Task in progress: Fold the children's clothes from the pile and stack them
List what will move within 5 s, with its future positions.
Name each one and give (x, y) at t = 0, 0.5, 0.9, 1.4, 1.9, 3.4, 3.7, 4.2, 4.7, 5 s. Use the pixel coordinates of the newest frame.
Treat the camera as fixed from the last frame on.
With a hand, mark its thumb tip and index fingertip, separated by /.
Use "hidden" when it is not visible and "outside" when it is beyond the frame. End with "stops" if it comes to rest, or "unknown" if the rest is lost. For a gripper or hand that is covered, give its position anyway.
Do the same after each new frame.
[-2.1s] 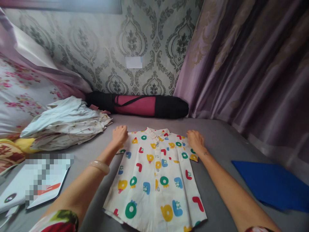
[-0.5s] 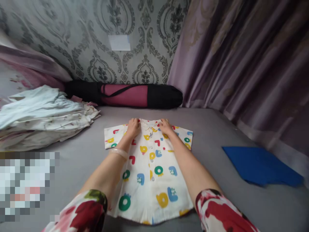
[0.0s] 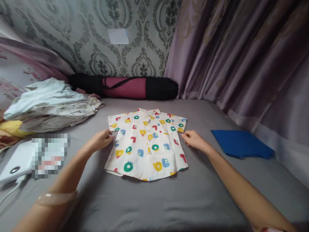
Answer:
left hand: (116, 137)/(114, 137) (118, 154)/(110, 161) (113, 153)/(111, 154) (111, 159)/(113, 159) (115, 129)/(111, 135) (132, 155)/(133, 141) (149, 163)/(151, 150) (129, 156)/(130, 145) (127, 158)/(130, 146) (138, 147)/(139, 142)
right hand: (181, 135)/(181, 140) (182, 155)/(184, 158) (181, 153)/(180, 148) (184, 157)/(180, 151) (163, 138)/(162, 131) (170, 163)/(166, 150) (155, 164)/(153, 150) (159, 158)/(158, 144) (166, 154)/(165, 143) (166, 146)/(166, 135)

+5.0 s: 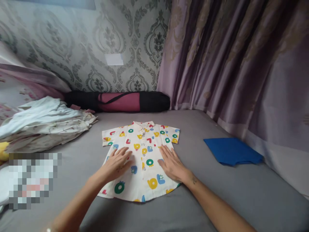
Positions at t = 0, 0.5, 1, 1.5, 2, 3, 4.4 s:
white children's shirt with colorful letter print: (142, 159) (142, 159) (145, 156) (142, 158) (142, 157) (140, 158) (135, 158)
left hand: (132, 161)/(133, 156) (158, 137)/(162, 136) (162, 133)/(162, 129) (182, 134)/(177, 131) (177, 131)/(176, 131) (148, 129)/(144, 128) (168, 186)/(173, 171)
right hand: (160, 159)/(160, 147) (172, 153)/(168, 150) (177, 156)/(177, 160) (179, 158)/(177, 159) (175, 161)/(172, 154) (170, 180)/(159, 173) (147, 131)/(149, 125)

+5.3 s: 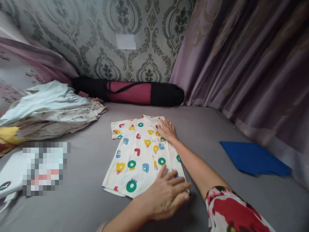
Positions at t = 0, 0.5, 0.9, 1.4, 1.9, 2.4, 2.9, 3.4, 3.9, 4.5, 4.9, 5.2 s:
white children's shirt with colorful letter print: (145, 155) (145, 155) (145, 155) (145, 155) (145, 155) (146, 157) (146, 159) (147, 155) (145, 158) (154, 157) (156, 158) (156, 158)
left hand: (187, 197)/(194, 187) (146, 150)/(148, 149) (142, 150)/(143, 150) (132, 147)/(134, 147) (119, 147)/(118, 148) (120, 154)/(116, 157) (117, 153)/(115, 159) unknown
right hand: (159, 125)/(161, 120) (166, 145)/(167, 135) (168, 168)/(170, 152) (178, 214)/(172, 186) (154, 130)/(155, 123) (151, 126)/(154, 121) (144, 123)/(145, 119) (109, 130)/(114, 124) (121, 121)/(120, 122) (147, 118)/(147, 116) (155, 126)/(154, 125) (157, 127)/(157, 127)

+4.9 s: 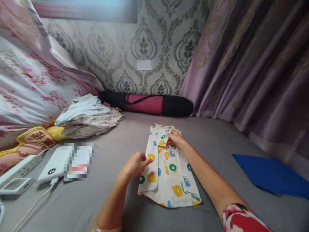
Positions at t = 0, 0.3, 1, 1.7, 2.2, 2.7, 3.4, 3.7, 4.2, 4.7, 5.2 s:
left hand: (153, 160)/(147, 166) (147, 168)/(143, 170) (161, 177)/(156, 169) (146, 177)/(148, 170) (161, 176)/(156, 180) (144, 167)/(151, 165) (152, 177)/(151, 162) (155, 173)/(155, 156) (158, 176)/(154, 156) (164, 194)/(158, 170) (139, 151)/(141, 151)
right hand: (166, 134)/(165, 134) (168, 135)/(167, 136) (153, 128)/(153, 127) (150, 127)/(150, 127) (150, 129)/(148, 126) (162, 130)/(161, 130) (166, 130)/(165, 129) (148, 135)/(149, 131) (145, 133)/(148, 127) (145, 132)/(147, 128) (140, 154)/(144, 144)

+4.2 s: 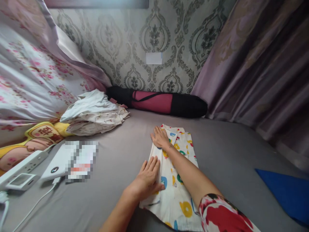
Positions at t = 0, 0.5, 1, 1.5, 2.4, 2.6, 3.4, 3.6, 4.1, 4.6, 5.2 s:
left hand: (164, 188)/(160, 162) (170, 214)/(164, 181) (144, 157)/(146, 157) (150, 162)/(153, 160) (164, 191)/(161, 170) (162, 189)/(160, 170) (161, 190)/(161, 170) unknown
right hand: (151, 134)/(154, 128) (152, 134)/(153, 129) (144, 159)/(149, 147) outside/(134, 214) (187, 190)/(187, 171) (187, 178)/(187, 163) (180, 143)/(185, 138) (180, 140)/(183, 135) (171, 140)/(172, 133) (155, 134)/(159, 129) (157, 131)/(160, 126)

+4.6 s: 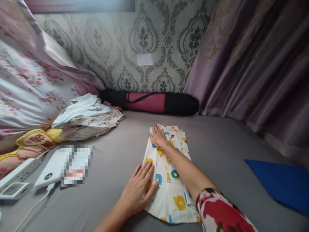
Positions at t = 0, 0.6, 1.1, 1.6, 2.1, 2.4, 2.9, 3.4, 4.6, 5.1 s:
white children's shirt with colorful letter print: (169, 170) (169, 170) (169, 170) (169, 170) (169, 170) (169, 169) (168, 169) (168, 162) (169, 156) (168, 155)
left hand: (156, 186)/(156, 166) (155, 186)/(156, 166) (156, 184)/(156, 167) (156, 185)/(155, 168) (159, 214)/(158, 196) (147, 212)/(151, 211) (137, 202)/(153, 198) (144, 181)/(146, 182) (151, 168)/(154, 159) (165, 175)/(167, 159)
right hand: (149, 133)/(153, 128) (151, 130)/(154, 125) (165, 136)/(169, 131) (179, 153)/(183, 143) (186, 216)/(185, 189) (197, 225)/(188, 207) (207, 215)/(188, 200) (200, 189)/(190, 187) (191, 179)/(182, 166) unknown

